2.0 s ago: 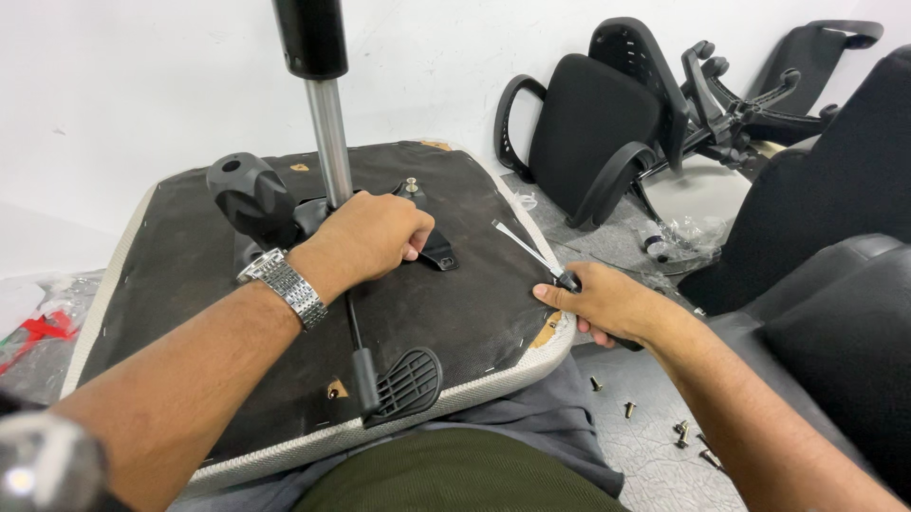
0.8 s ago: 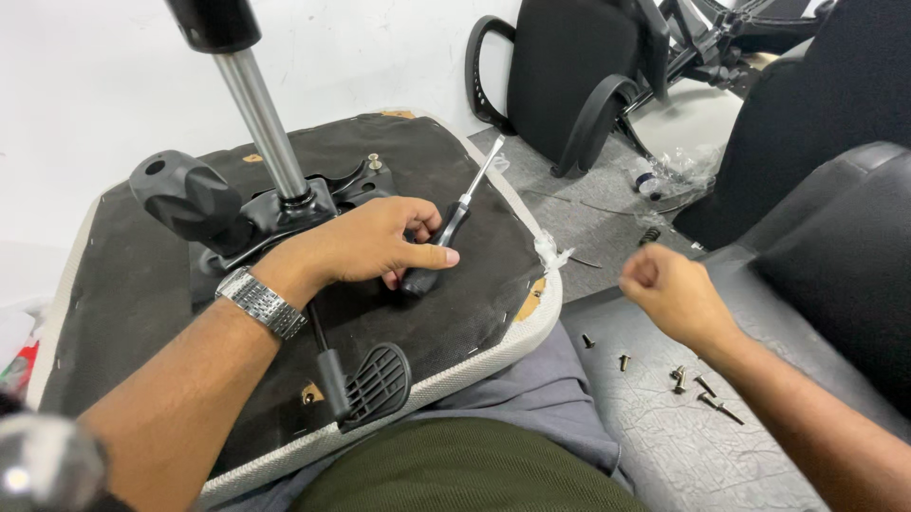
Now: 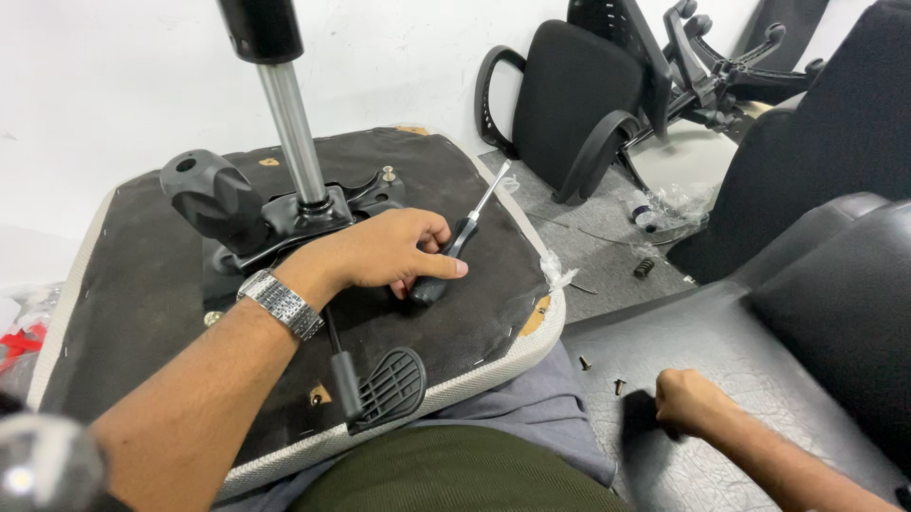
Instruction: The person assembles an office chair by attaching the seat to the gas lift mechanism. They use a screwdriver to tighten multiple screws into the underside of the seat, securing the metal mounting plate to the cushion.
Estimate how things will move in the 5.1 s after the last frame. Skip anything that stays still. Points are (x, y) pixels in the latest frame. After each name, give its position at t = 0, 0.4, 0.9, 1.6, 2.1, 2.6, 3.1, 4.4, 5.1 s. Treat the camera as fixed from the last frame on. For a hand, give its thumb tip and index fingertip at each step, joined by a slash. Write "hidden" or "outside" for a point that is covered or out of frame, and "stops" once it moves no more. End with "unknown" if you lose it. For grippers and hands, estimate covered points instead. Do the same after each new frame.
black-handled screwdriver: (468, 225) (463, 223) (454, 172) (417, 150) (418, 152) (418, 156) (426, 171) (426, 134) (429, 133)
short metal screw: hidden hidden (580, 181) (426, 243) (428, 240) (423, 238) (426, 242) stops
left hand: (462, 270)/(440, 261) (458, 269)/(432, 263) (447, 214)/(449, 214) (415, 177)/(416, 197) (415, 180)/(415, 201) (419, 182)/(416, 204) (412, 147)/(410, 160) (432, 204)/(426, 204) (432, 205)/(422, 206)
right hand: (673, 418)/(671, 416) (664, 390)/(668, 403) (593, 183)/(583, 179) (428, 235)/(436, 234) (430, 240)/(428, 226) (410, 249)/(433, 220) (448, 168)/(430, 145) (406, 95)/(403, 26) (428, 95)/outside

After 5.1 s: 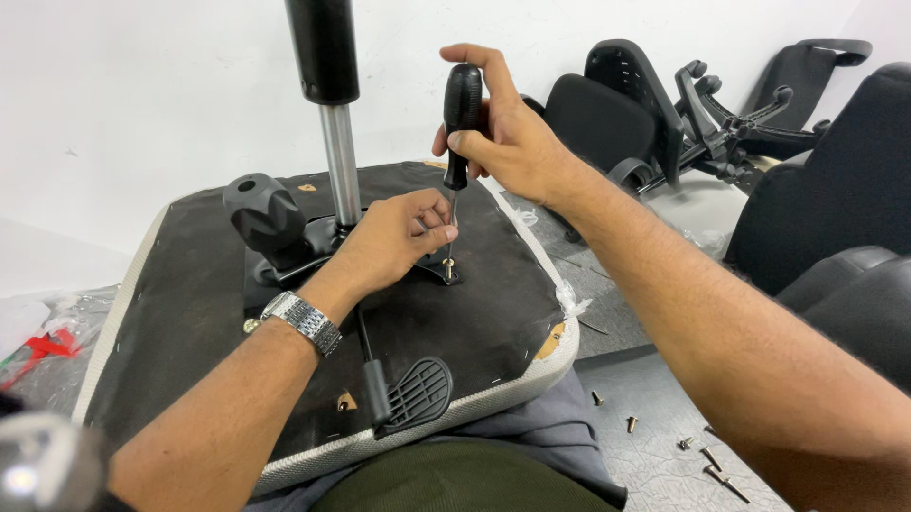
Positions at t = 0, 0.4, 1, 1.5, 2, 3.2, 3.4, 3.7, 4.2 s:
left hand: (454, 233)/(444, 234) (456, 236)/(444, 238) (455, 239)/(447, 242) (455, 238)/(448, 242) (455, 242)/(449, 246) (453, 252)/(449, 254) (451, 251)/(450, 253) (450, 251)/(448, 254) (446, 269)/(445, 261)
right hand: (459, 137)/(449, 54) (430, 118)/(432, 70) (428, 108)/(429, 84) (442, 92)/(447, 75) (453, 83)/(444, 71) (443, 86)/(440, 84) (438, 90)/(449, 78) (438, 96)/(436, 83) (453, 88)/(450, 74)

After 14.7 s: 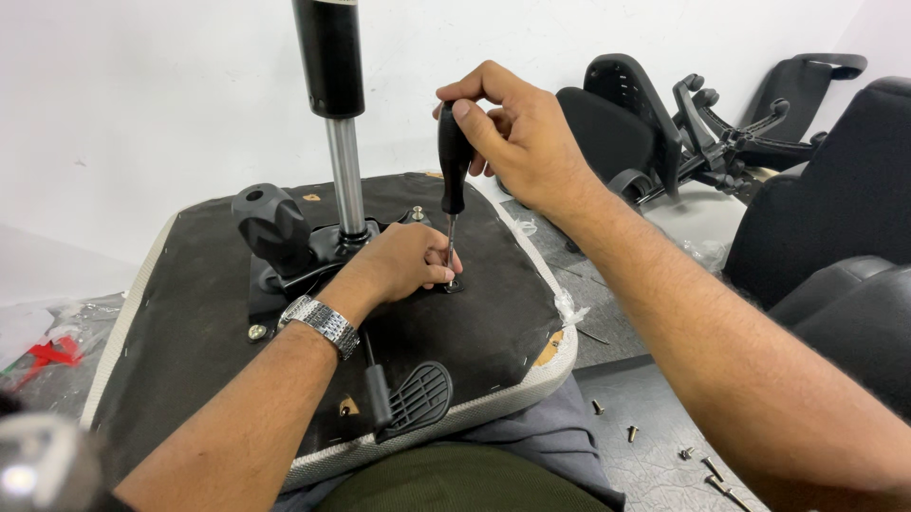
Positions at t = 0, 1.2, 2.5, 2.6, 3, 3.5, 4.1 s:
right hand: (456, 108)/(445, 103) (454, 112)/(467, 100) (439, 125)/(447, 103) (453, 120)/(447, 103) (469, 121)/(443, 103) (446, 125)/(443, 103) (451, 122)/(442, 107)

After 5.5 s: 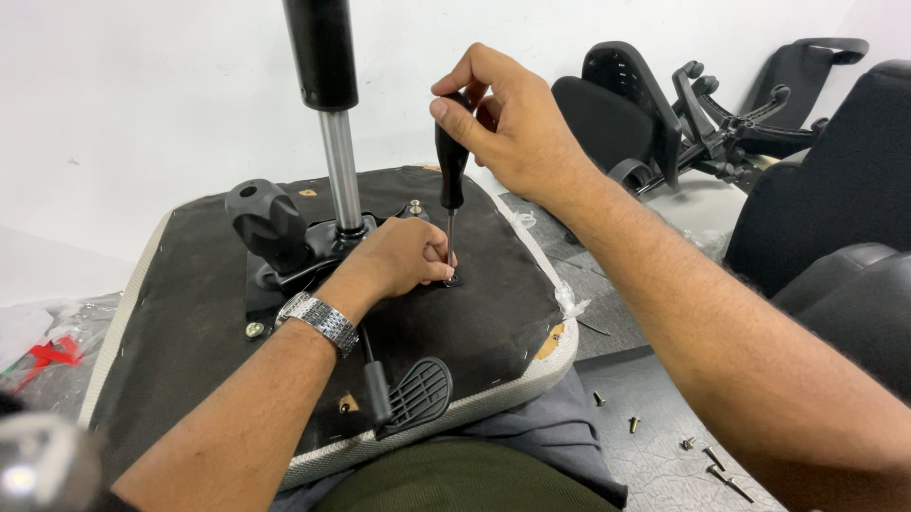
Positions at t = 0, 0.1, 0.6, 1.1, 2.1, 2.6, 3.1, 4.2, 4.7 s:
right hand: (436, 106)/(444, 95) (444, 107)/(436, 90) (455, 114)/(438, 90) (440, 113)/(444, 96) (438, 111)/(426, 89) (453, 118)/(436, 101) (441, 127)/(445, 102) (448, 119)/(447, 101) (444, 120)/(441, 98)

